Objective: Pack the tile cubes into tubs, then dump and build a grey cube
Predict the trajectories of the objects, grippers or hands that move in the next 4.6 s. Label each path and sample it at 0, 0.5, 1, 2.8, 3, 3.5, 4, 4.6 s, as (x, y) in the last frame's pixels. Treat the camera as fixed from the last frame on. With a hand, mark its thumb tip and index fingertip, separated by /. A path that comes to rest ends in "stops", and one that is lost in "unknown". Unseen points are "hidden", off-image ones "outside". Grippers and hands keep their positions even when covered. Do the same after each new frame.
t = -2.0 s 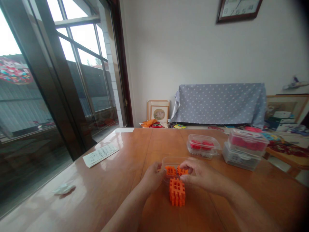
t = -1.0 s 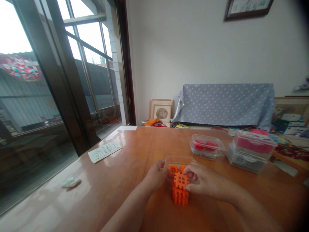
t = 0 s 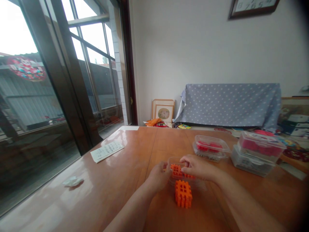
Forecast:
orange lattice tile: (183, 188) (183, 188) (183, 188) (195, 173) stops
right hand: (184, 171)/(182, 168) (191, 202)/(189, 190) (190, 200)/(191, 193) (203, 161)/(203, 168) (202, 161)/(203, 169) (199, 178)/(201, 184) unknown

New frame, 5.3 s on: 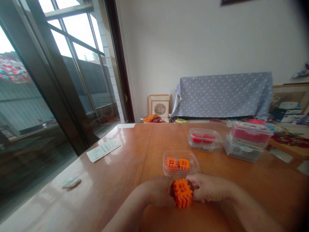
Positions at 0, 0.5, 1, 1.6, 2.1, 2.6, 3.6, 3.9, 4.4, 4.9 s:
clear plastic tub: (181, 164) (181, 164) (181, 164) (182, 170) (181, 171) (181, 171) (180, 171) (181, 172) (180, 172) (180, 170)
orange lattice tile: (182, 188) (185, 192) (185, 192) (185, 192) (185, 192) (185, 192) (188, 171) (188, 166) (185, 170) (183, 172)
left hand: (174, 207)/(183, 194) (161, 185)/(167, 181) (159, 150)/(161, 154) (165, 156)/(166, 161) (164, 167)/(164, 161) (162, 164)/(162, 158) (166, 165)/(164, 161) (164, 169)/(165, 162) stops
right hand: (196, 201)/(187, 195) (204, 179)/(199, 179) (198, 150)/(194, 152) (196, 152)/(193, 158) (195, 161)/(194, 161) (193, 179)/(189, 176) (192, 181)/(187, 169) (190, 171)/(188, 162) (188, 173)/(186, 163) (191, 200)/(186, 190)

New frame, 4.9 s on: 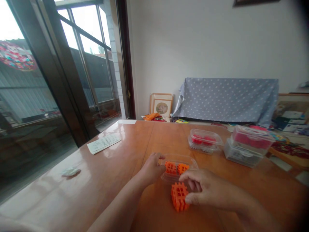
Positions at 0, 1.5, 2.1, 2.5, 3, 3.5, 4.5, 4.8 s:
orange lattice tile: (181, 192) (171, 167) stops
orange lattice tile: hidden (181, 194) (181, 194) (181, 194) (182, 193) (187, 165) (185, 169) (185, 169)
right hand: (188, 198)/(184, 188) (175, 169)/(174, 159) (189, 208)/(181, 191) (189, 205)/(184, 194) (190, 201)/(186, 192) (189, 169)/(187, 161) (188, 210)/(181, 192) (188, 205)/(184, 196)

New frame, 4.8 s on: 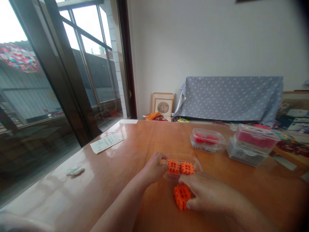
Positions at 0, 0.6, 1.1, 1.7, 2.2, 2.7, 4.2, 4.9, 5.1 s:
orange lattice tile: (183, 194) (181, 165) (174, 167) (174, 168) (174, 168) (174, 168) (174, 168) (174, 168) hidden
orange lattice tile: hidden (183, 196) (183, 196) (183, 196) (184, 196) (184, 196) (189, 168) stops
orange lattice tile: hidden hidden hidden hidden hidden hidden (183, 197) (181, 165) (176, 165)
right hand: (192, 204)/(187, 195) (184, 173)/(181, 166) (178, 170)/(175, 160) (192, 210)/(187, 195) (192, 206)/(185, 196) (191, 207)/(184, 192) (191, 210)/(185, 198) (182, 174)/(179, 163) (179, 171)/(176, 163)

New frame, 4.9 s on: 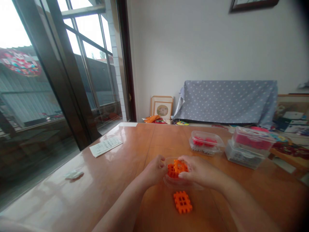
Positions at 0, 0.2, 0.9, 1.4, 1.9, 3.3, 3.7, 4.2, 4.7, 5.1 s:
orange lattice tile: (181, 168) (175, 168) stops
orange lattice tile: (182, 200) (182, 200) (182, 200) (181, 195) (181, 195) (188, 169) stops
orange lattice tile: hidden hidden hidden hidden hidden (182, 201) (182, 201) (183, 201) (181, 201) (183, 176)
right hand: (182, 176)/(178, 166) (178, 174)/(176, 166) (190, 205)/(184, 195) (187, 209)/(186, 208) (186, 207)/(182, 205) (194, 174)/(190, 160) (194, 210)/(192, 203) (194, 209)/(189, 202) (192, 210)/(189, 204) (189, 192)/(183, 181)

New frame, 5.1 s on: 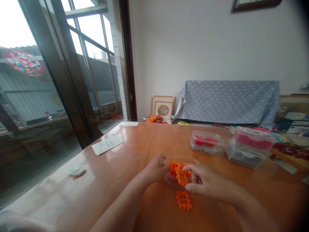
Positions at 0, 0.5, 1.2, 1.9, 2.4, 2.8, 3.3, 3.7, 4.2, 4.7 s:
orange lattice tile: (183, 175) (178, 166) stops
orange lattice tile: (183, 200) (183, 200) (183, 200) (184, 203) (182, 201) (184, 202) (191, 165) stops
left hand: (168, 168)/(167, 160) (168, 169)/(167, 161) (169, 168)/(168, 161) (168, 168)/(168, 161) (168, 168)/(167, 161) (169, 168)/(168, 161) (168, 168)/(168, 161) (169, 167)/(168, 161) (170, 163)/(167, 167) (167, 163)/(164, 166)
right hand: (190, 190)/(184, 179) (182, 170)/(181, 164) (192, 206)/(189, 198) (194, 213)/(190, 205) (193, 214)/(189, 202) (193, 212)/(191, 202) (197, 173)/(195, 166) unknown

